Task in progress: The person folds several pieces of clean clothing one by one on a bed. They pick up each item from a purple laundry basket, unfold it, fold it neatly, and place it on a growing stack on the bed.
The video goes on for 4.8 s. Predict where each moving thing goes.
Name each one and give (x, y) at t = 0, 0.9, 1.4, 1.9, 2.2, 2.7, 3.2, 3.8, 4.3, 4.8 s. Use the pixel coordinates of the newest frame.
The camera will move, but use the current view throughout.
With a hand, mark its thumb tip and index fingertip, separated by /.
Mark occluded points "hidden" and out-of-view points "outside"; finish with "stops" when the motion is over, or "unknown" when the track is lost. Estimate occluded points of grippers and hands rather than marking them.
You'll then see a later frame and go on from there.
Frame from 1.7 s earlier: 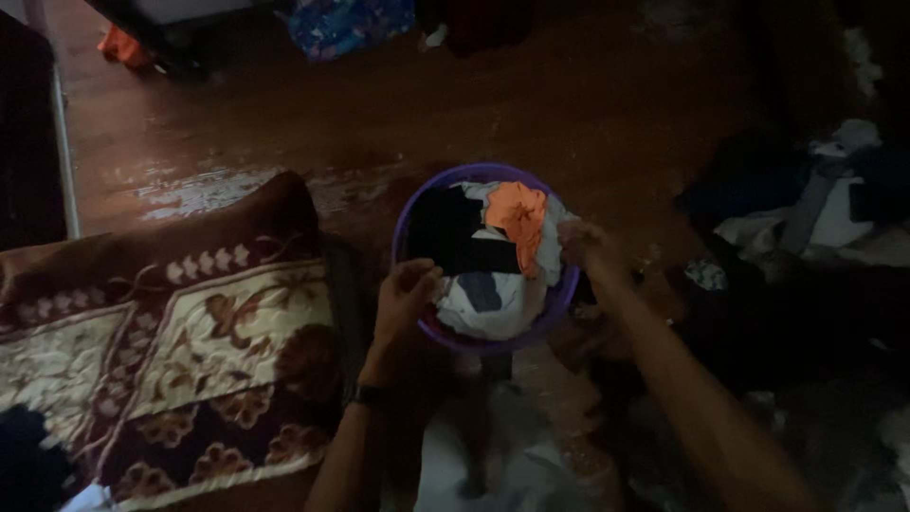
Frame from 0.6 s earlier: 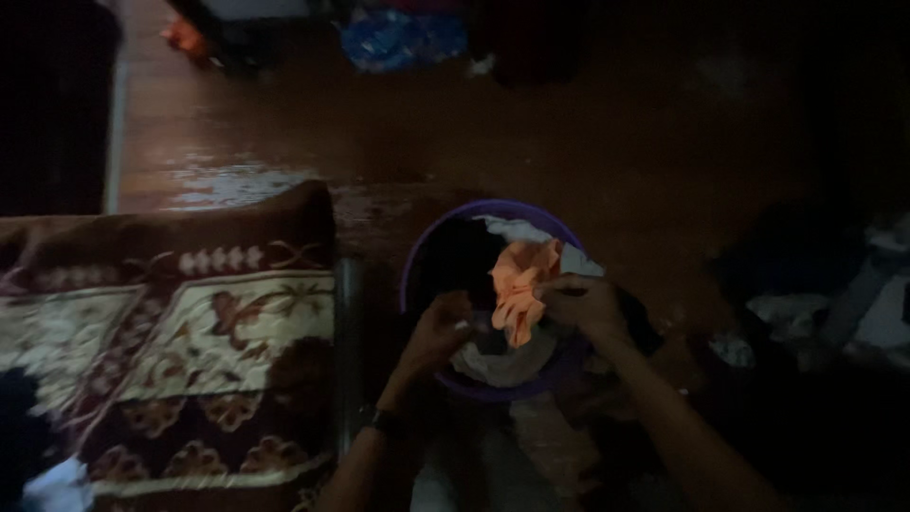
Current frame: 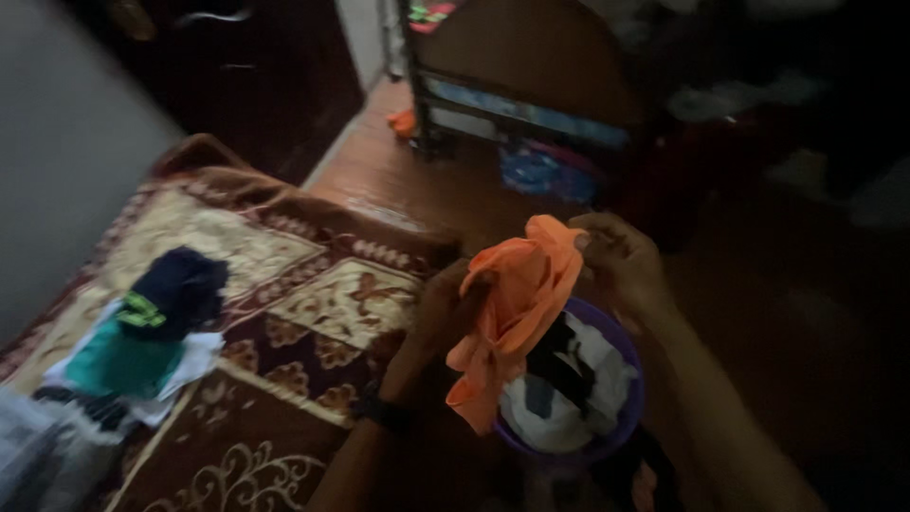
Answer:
orange shirt: (515, 310) outside outside outside outside outside outside outside (116, 511) (174, 495)
left hand: (491, 278)/(495, 273) outside outside outside outside outside outside outside outside outside
right hand: (579, 237)/(571, 225) outside outside outside outside outside (152, 349)/(152, 340) (266, 377)/(266, 372) (234, 362)/(236, 357) outside

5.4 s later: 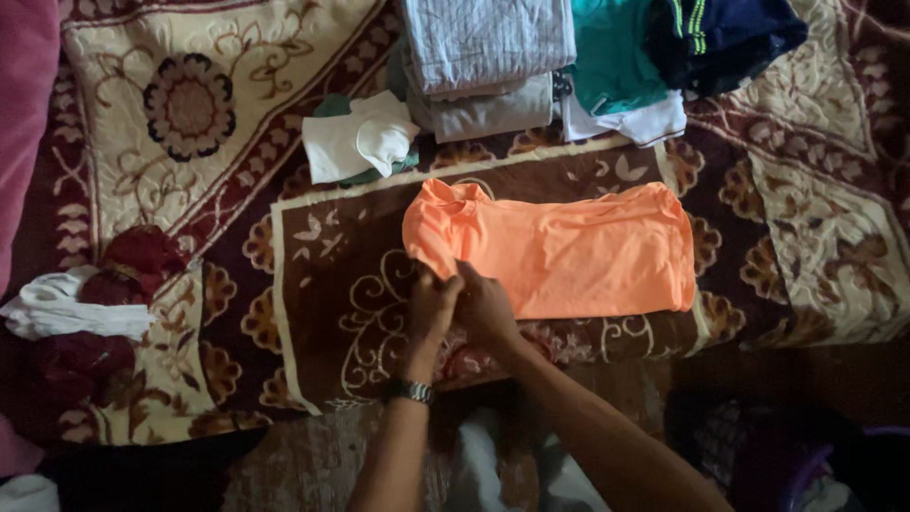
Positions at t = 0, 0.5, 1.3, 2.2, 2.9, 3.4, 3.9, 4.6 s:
orange shirt: (552, 256) (619, 257) (618, 275) (619, 277) (623, 280) (595, 244) (354, 132) (362, 161)
left hand: (461, 279)/(458, 263) (714, 330)/(706, 301) (561, 291)/(548, 292) (593, 268)/(569, 245) (617, 271)/(599, 271) (564, 240)/(554, 219) (337, 184)/(333, 173) (485, 163)/(482, 151)
right hand: (448, 297)/(456, 263) (673, 306)/(670, 288) (582, 334)/(574, 330) (613, 342)/(606, 335) (645, 324)/(641, 336) (630, 260)/(629, 259) (439, 123)/(436, 99) (666, 173)/(669, 159)

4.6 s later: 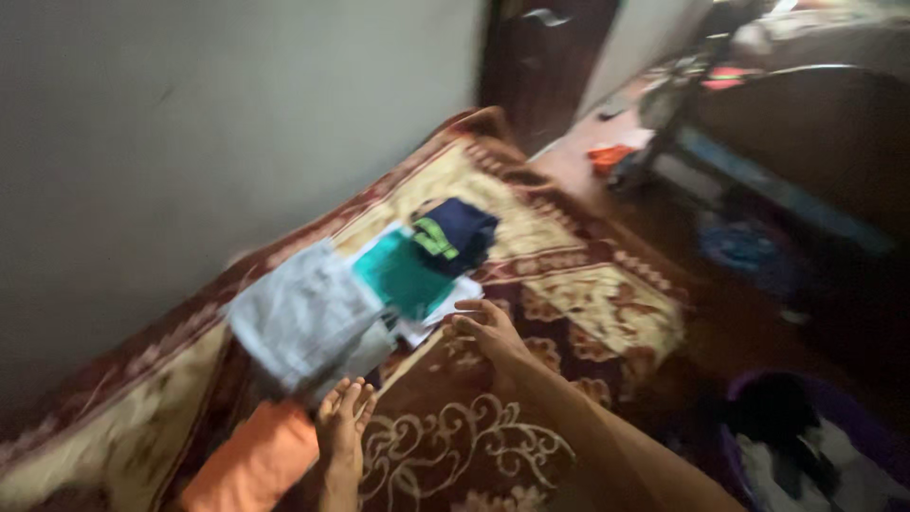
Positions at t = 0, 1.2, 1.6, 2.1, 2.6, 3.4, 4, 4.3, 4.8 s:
light grey garment: hidden hidden outside outside outside outside (725, 411) (660, 410) (588, 360)
left hand: (357, 390)/(350, 382) (845, 413)/(834, 406) (849, 439)/(841, 434) (855, 441)/(846, 436) (861, 455)/(849, 449) outside (804, 413)/(793, 401) (694, 405)/(655, 373) (621, 390)/(601, 369)
right hand: (461, 321)/(460, 311) outside outside outside outside outside (897, 410)/(882, 384) (759, 397)/(736, 362) (660, 345)/(625, 304)

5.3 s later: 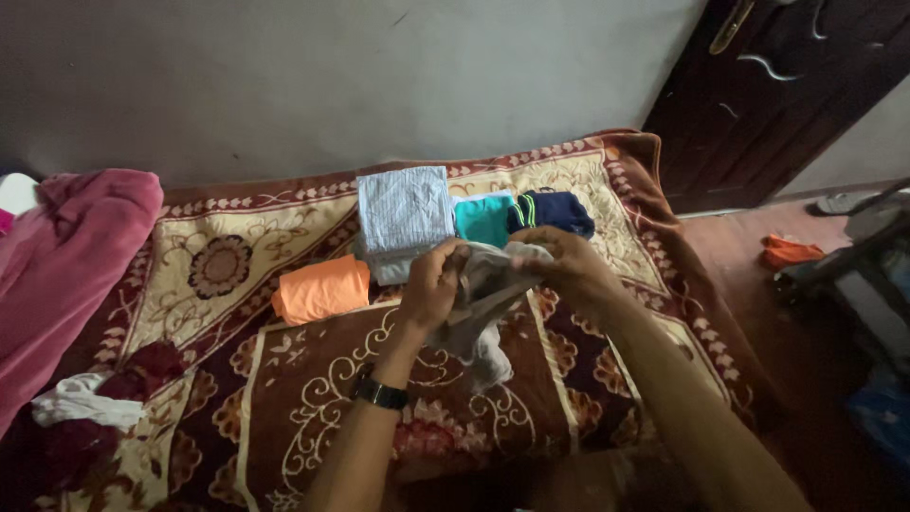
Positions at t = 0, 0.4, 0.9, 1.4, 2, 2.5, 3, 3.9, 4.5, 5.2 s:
light grey garment: (486, 306) (477, 288) (470, 293) (448, 308) (492, 300) (461, 303) (478, 297) (440, 340) (437, 378) (447, 391)
left hand: (461, 253)/(470, 248) (459, 247)/(460, 253) (412, 236)/(423, 220) (442, 249)/(448, 232) (456, 292)/(459, 259) (445, 251)/(458, 246) (407, 268)/(414, 273) (341, 359)/(356, 345) (351, 349)/(355, 331) (388, 419)/(378, 425)
right hand: (512, 267)/(514, 249) (513, 264)/(510, 258) (530, 252)/(529, 243) (453, 287)/(452, 249) (455, 258)/(465, 255) (449, 269)/(463, 236) (482, 237)/(494, 227) (522, 359)/(513, 346) (508, 337)/(506, 332) (486, 411)/(489, 404)

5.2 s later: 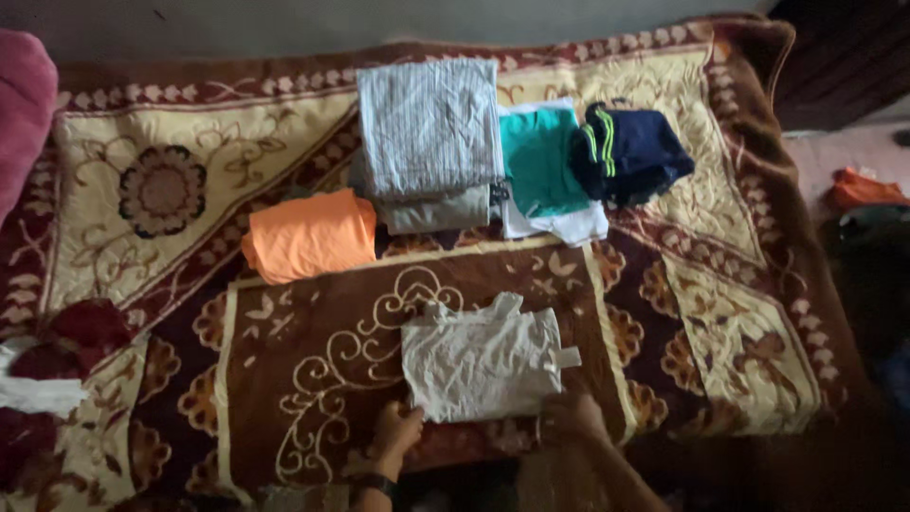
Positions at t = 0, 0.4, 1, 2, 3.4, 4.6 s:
light grey garment: (483, 363) (492, 362) (549, 312) (568, 298) (340, 295) (315, 282)
left hand: (424, 410)/(411, 412) (410, 399)/(409, 391) (381, 322)/(382, 314) (550, 329)/(488, 226) (209, 311)/(199, 290) (644, 506)/(609, 416)
right hand: (542, 412)/(544, 400) (570, 402)/(560, 383) (733, 331)/(707, 319) (649, 296)/(622, 294) (348, 285)/(353, 272) outside

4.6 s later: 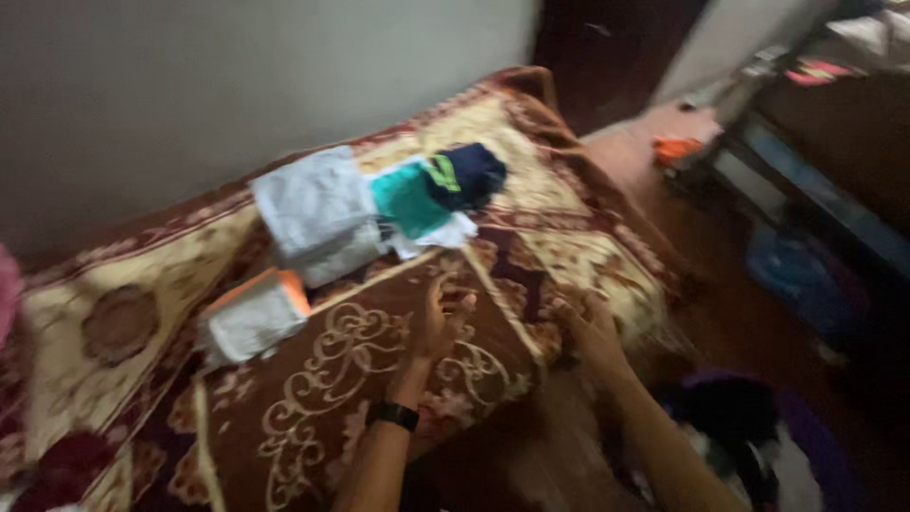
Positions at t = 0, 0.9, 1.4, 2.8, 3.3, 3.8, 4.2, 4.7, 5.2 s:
black garment: (725, 410) (725, 410) (725, 410) (791, 454) (834, 402) (639, 250) (476, 262) (456, 181) (423, 119)
left hand: (472, 299)/(450, 273) (854, 460)/(857, 448) (853, 459)/(854, 456) outside outside (756, 258)/(755, 223) (551, 182)/(533, 159) (288, 110)/(255, 78) (268, 128)/(260, 94)
right hand: (557, 299)/(555, 285) outside outside outside outside outside/(887, 228) (617, 242)/(590, 176) (630, 37)/(628, 7) outside

